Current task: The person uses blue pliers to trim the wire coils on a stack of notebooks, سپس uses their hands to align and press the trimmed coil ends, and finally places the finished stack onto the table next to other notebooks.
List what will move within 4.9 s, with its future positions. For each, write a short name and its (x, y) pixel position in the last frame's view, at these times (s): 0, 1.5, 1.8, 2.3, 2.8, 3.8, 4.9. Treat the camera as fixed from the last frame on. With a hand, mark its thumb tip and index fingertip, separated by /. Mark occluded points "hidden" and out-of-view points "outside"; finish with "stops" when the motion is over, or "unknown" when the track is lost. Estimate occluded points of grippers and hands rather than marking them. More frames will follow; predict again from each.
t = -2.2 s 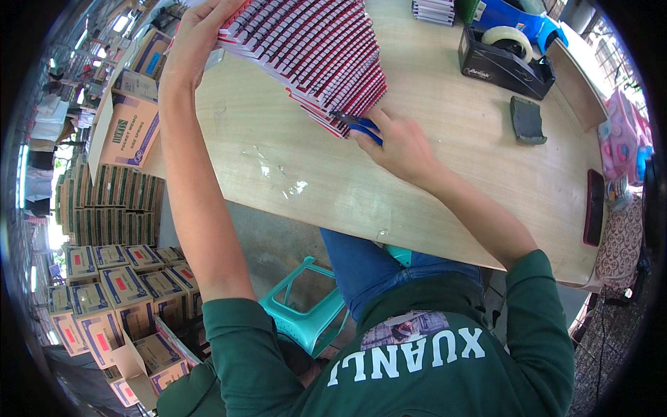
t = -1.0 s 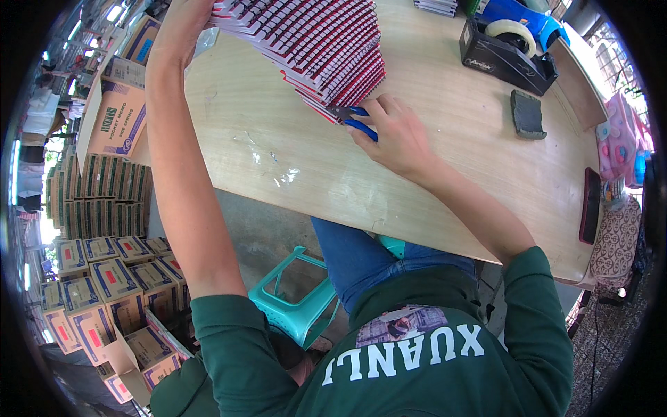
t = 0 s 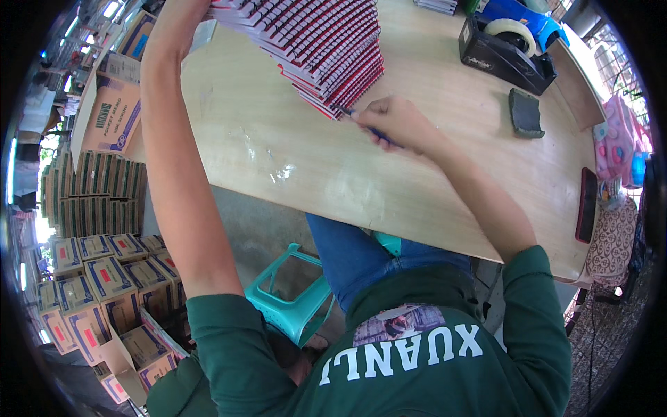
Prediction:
blue-handled pliers: (365, 124) (325, 143) (313, 155) (336, 144) (317, 157) (317, 160) (503, 90)
stack of red spiral notebooks: (313, 44) (313, 44) (313, 44) (313, 44) (313, 44) (313, 44) (297, 22)
left hand: outside outside outside outside outside outside (299, 108)/(306, 82)
right hand: (357, 119)/(364, 125) (362, 119)/(373, 116) (362, 137)/(370, 112) (363, 115)/(377, 121) (364, 139)/(378, 122) (356, 135)/(373, 121) (365, 63)/(362, 65)

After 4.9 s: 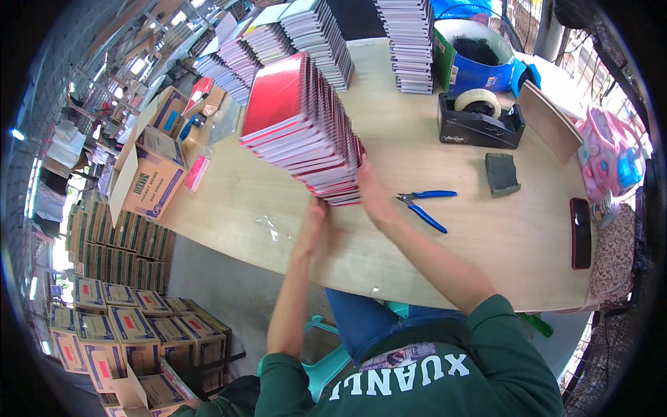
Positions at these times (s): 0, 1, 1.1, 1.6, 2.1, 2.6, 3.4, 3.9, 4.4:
blue-handled pliers: (421, 204) (421, 204) (421, 204) (421, 204) (421, 204) (421, 204) (396, 199) (375, 205) (359, 207)
left hand: (313, 203)/(319, 178) (276, 201)/(304, 188) (280, 188)/(314, 177) (293, 184)/(324, 174) (218, 117)/(234, 92) (260, 191)/(246, 173) (345, 195)/(323, 204) (341, 208)/(326, 206) (338, 207)/(326, 205)
right hand: (361, 162)/(364, 158) (372, 124)/(352, 139) (370, 129)/(357, 142) (365, 120)/(356, 142) (318, 65)/(319, 42) (400, 181)/(414, 146) (373, 206)/(385, 183) (362, 212)/(372, 186) (355, 213)/(366, 190)

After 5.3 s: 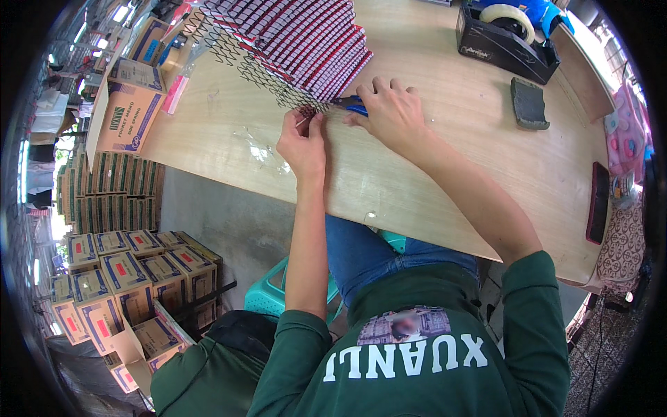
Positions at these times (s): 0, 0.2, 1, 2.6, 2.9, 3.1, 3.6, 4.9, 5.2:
blue-handled pliers: (352, 103) (353, 101) (347, 103) (354, 99) (353, 95) (356, 95) (356, 91) (332, 89) (331, 89)
bunch of black wire coil clippings: (306, 115) (307, 113) (306, 112) (304, 106) (304, 106) (303, 105) (303, 104) (290, 102) (291, 100)
left hand: (319, 115)/(310, 109) (319, 113)/(310, 107) (315, 112)/(304, 106) (305, 107)/(300, 103) (304, 107)/(298, 101) (302, 106)/(297, 102) (302, 103)/(298, 98) (295, 104)/(286, 94) (294, 104)/(284, 94)
right hand: (349, 122)/(366, 93) (349, 120)/(364, 88) (343, 120)/(361, 91) (337, 117)/(357, 94) (335, 112)/(358, 87) (337, 114)/(360, 90) (336, 110)/(360, 88) (321, 107)/(345, 78) (322, 112)/(345, 87)

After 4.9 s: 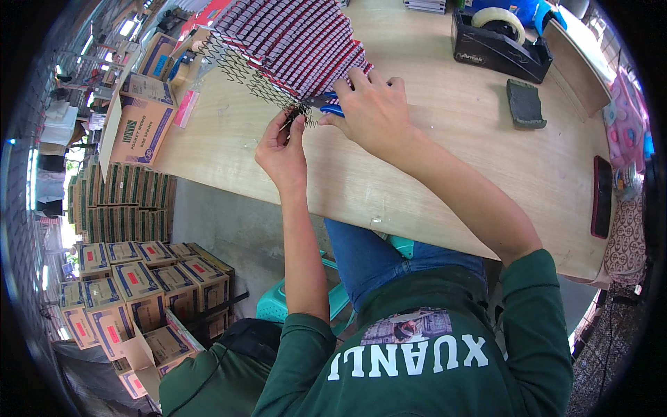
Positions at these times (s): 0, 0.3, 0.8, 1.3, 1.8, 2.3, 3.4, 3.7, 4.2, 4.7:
blue-handled pliers: (328, 103) (327, 104) (331, 96) (328, 100) (330, 93) (327, 90) (318, 84) (322, 77) (310, 84) (556, 21)
bunch of black wire coil clippings: (296, 116) (297, 114) (295, 112) (294, 116) (293, 111) (289, 109) (280, 103) (278, 100) (278, 101) (366, 93)
left hand: (300, 118)/(292, 109) (300, 118)/(290, 109) (297, 112)/(287, 102) (294, 112)/(287, 106) (292, 109)/(286, 102) (287, 105)/(283, 99) (276, 97)/(273, 92) (274, 95)/(271, 91) (271, 94)/(269, 89) (355, 74)/(359, 69)
right hand: (324, 120)/(346, 91) (325, 125)/(346, 100) (327, 115)/(348, 83) (326, 117)/(345, 87) (325, 109)/(347, 79) (323, 109)/(342, 76) (314, 103)/(334, 71) (318, 98)/(341, 64) (306, 104)/(330, 73) (553, 14)/(533, 9)

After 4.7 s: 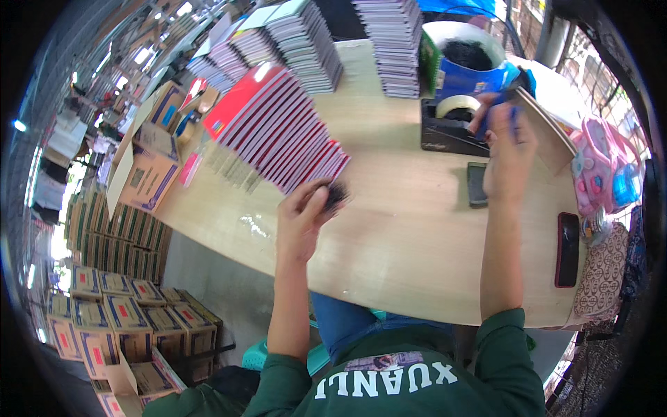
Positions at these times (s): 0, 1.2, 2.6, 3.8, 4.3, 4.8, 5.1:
blue-handled pliers: (498, 113) (296, 176) (299, 168) (285, 164) (286, 168) (284, 161) (280, 156)
bunch of black wire coil clippings: hidden (252, 184) (248, 180) (242, 174) (242, 174) (236, 171) (234, 165)
left hand: (324, 180)/(330, 172) (257, 183)/(251, 175) (252, 176)/(252, 173) (244, 175)/(241, 168) (244, 175)/(240, 168) (240, 173)/(236, 163) (234, 168)/(232, 158)
right hand: (492, 109)/(479, 102) (292, 192)/(310, 164) (292, 186)/(312, 160) (281, 183)/(301, 153) (282, 184)/(301, 158) (278, 180)/(299, 155) (278, 175)/(297, 152)

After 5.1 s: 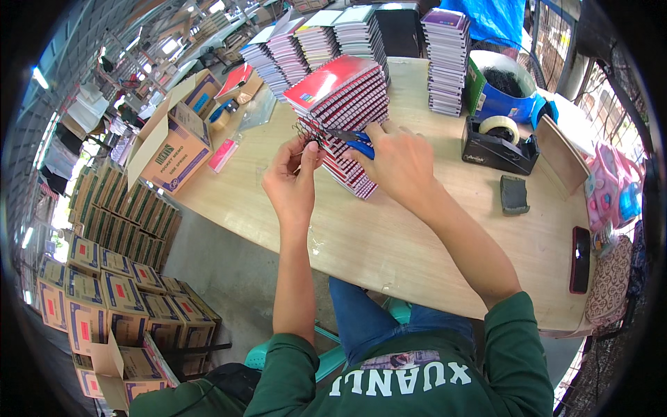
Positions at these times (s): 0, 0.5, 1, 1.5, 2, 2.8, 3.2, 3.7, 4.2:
blue-handled pliers: (356, 142) (357, 136) (353, 129) (349, 123) (430, 109) (469, 150) (359, 141) (355, 154) (350, 146)
bunch of black wire coil clippings: (310, 142) (309, 136) (302, 136) (302, 128) (311, 146) hidden hidden hidden hidden
left hand: (312, 144)/(307, 136) (309, 138)/(305, 132) (302, 138)/(295, 130) (301, 132)/(296, 122) (311, 151)/(310, 141) (369, 75)/(363, 44) (355, 106)/(359, 62) stops
right hand: (352, 158)/(372, 141) (352, 153)/(375, 136) (347, 147)/(371, 123) (344, 137)/(370, 117) (415, 110)/(422, 100) (469, 153)/(467, 121) (352, 160)/(368, 126) (344, 148)/(347, 151) (344, 156)/(354, 142)

